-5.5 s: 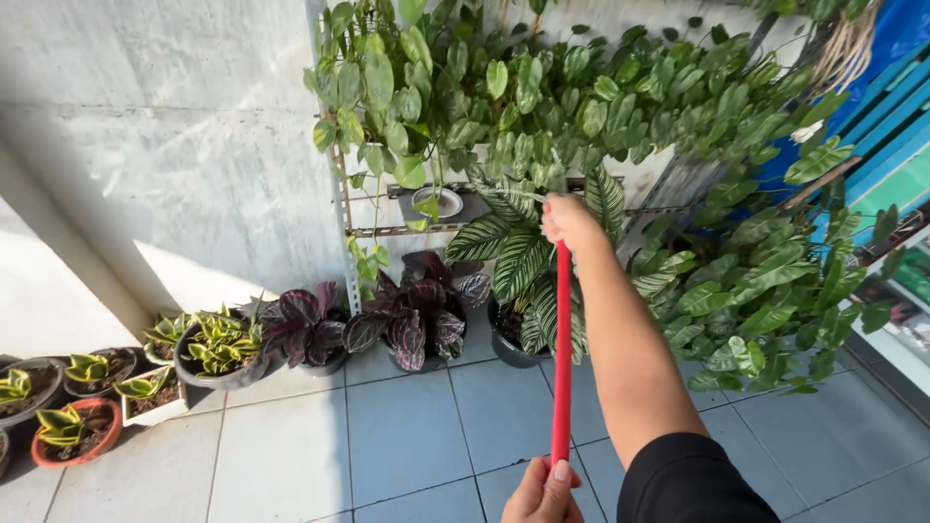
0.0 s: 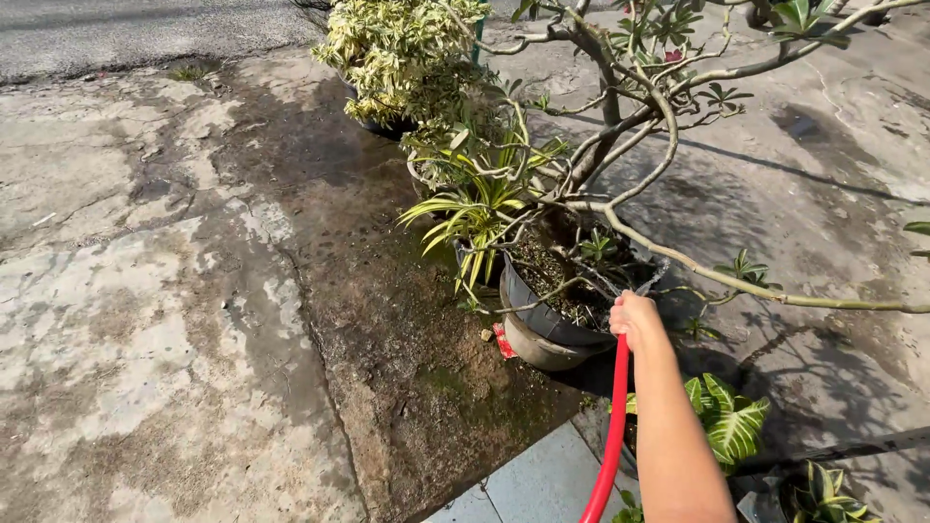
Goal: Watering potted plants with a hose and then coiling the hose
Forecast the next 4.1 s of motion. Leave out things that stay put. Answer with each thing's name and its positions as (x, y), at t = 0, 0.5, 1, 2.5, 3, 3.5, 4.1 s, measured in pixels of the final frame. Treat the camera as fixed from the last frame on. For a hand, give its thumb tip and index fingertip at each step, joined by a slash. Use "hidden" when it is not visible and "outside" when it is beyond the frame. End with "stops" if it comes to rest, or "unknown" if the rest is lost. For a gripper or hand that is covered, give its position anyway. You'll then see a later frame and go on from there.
red garden hose: (616, 429) (507, 416) (417, 383) (467, 309) outside outside outside
right hand: (620, 294)/(613, 303) (529, 292)/(520, 299) (454, 276)/(447, 278) (467, 301)/(479, 313) outside outside unknown

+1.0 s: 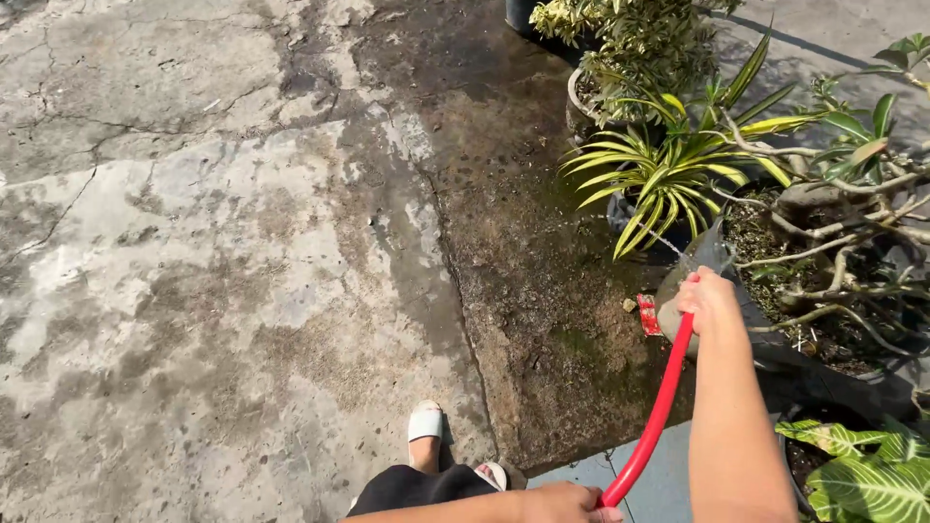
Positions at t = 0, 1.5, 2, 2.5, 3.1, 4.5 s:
red garden hose: (661, 407) (776, 361) outside outside outside outside
right hand: (695, 275)/(694, 280) (788, 357)/(785, 366) outside outside outside outside

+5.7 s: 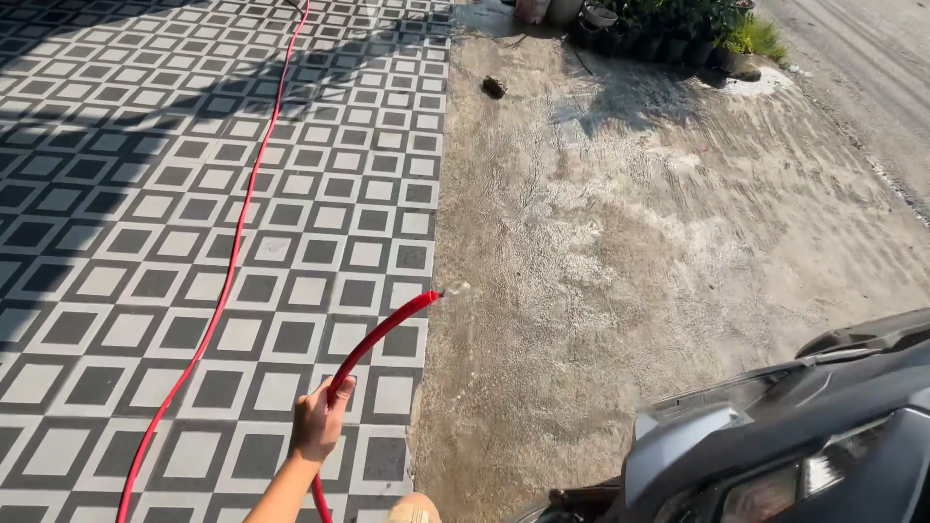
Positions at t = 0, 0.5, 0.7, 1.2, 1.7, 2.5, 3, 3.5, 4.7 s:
red garden hose: (356, 356) (414, 153) (426, 121) (437, 74) (436, 7) outside outside outside outside
left hand: (348, 382)/(348, 394) (410, 161)/(406, 181) (422, 126)/(418, 145) (430, 76)/(425, 84) (432, 9)/(429, 17) outside outside outside outside

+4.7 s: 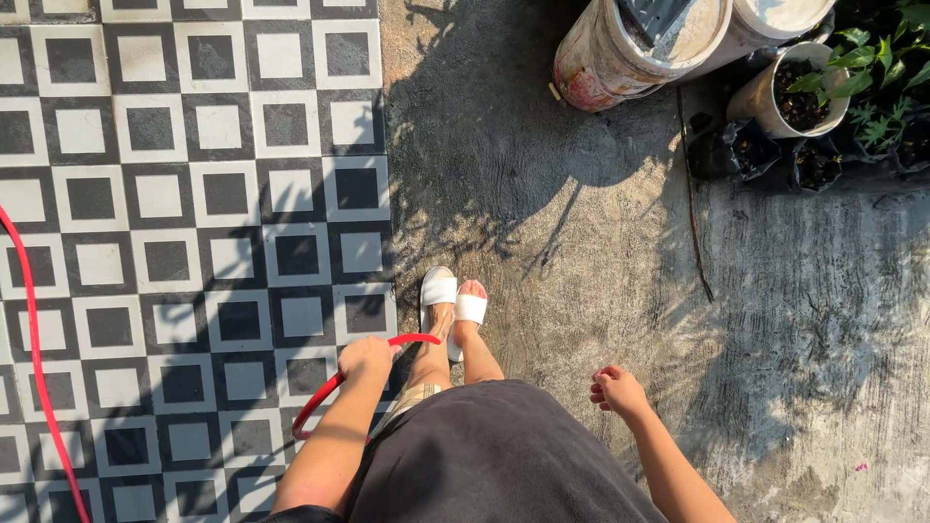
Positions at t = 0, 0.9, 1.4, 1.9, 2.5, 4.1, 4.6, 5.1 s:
red garden hose: (331, 384) (346, 373) (330, 379) (340, 371) (320, 357) outside outside outside
left hand: (391, 346)/(376, 356) (414, 344)/(401, 350) (389, 335)/(377, 342) (399, 327)/(381, 336) (389, 309)/(367, 318) outside outside outside
right hand: (596, 376)/(593, 377) (575, 398)/(572, 399) (581, 366)/(576, 368) (605, 375)/(600, 377) (553, 339)/(550, 342) unknown

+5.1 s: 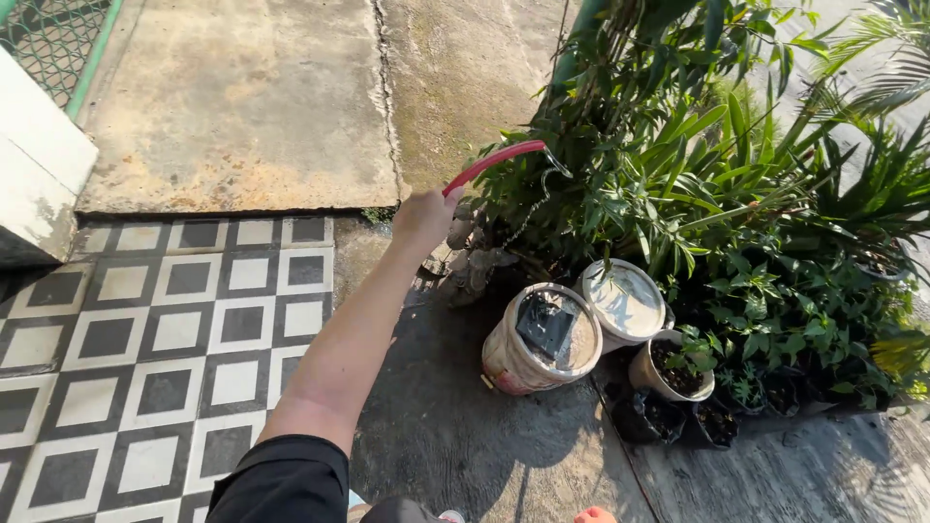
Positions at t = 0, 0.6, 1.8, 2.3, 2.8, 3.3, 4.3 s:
red garden hose: (480, 166) (157, 279) outside outside outside outside outside
left hand: (464, 192)/(444, 214) (128, 298)/(128, 324) outside outside outside outside outside
right hand: (563, 493)/(560, 499) (337, 242)/(325, 247) outside outside outside outside outside

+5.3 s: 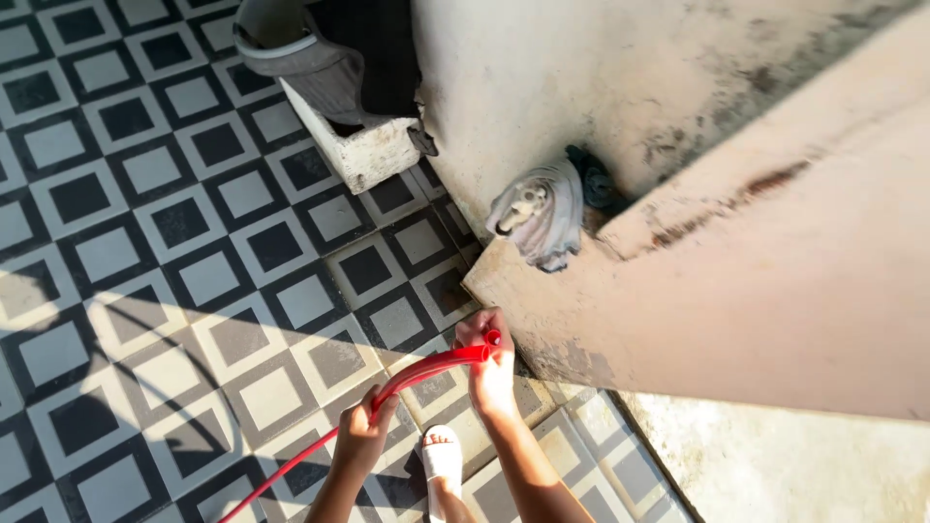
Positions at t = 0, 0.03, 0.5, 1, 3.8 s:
red garden hose: (414, 372) (415, 379) outside outside outside
left hand: (395, 400)/(382, 396) (396, 406)/(389, 409) outside outside outside
right hand: (469, 333)/(477, 337) (478, 349)/(480, 346) outside outside outside

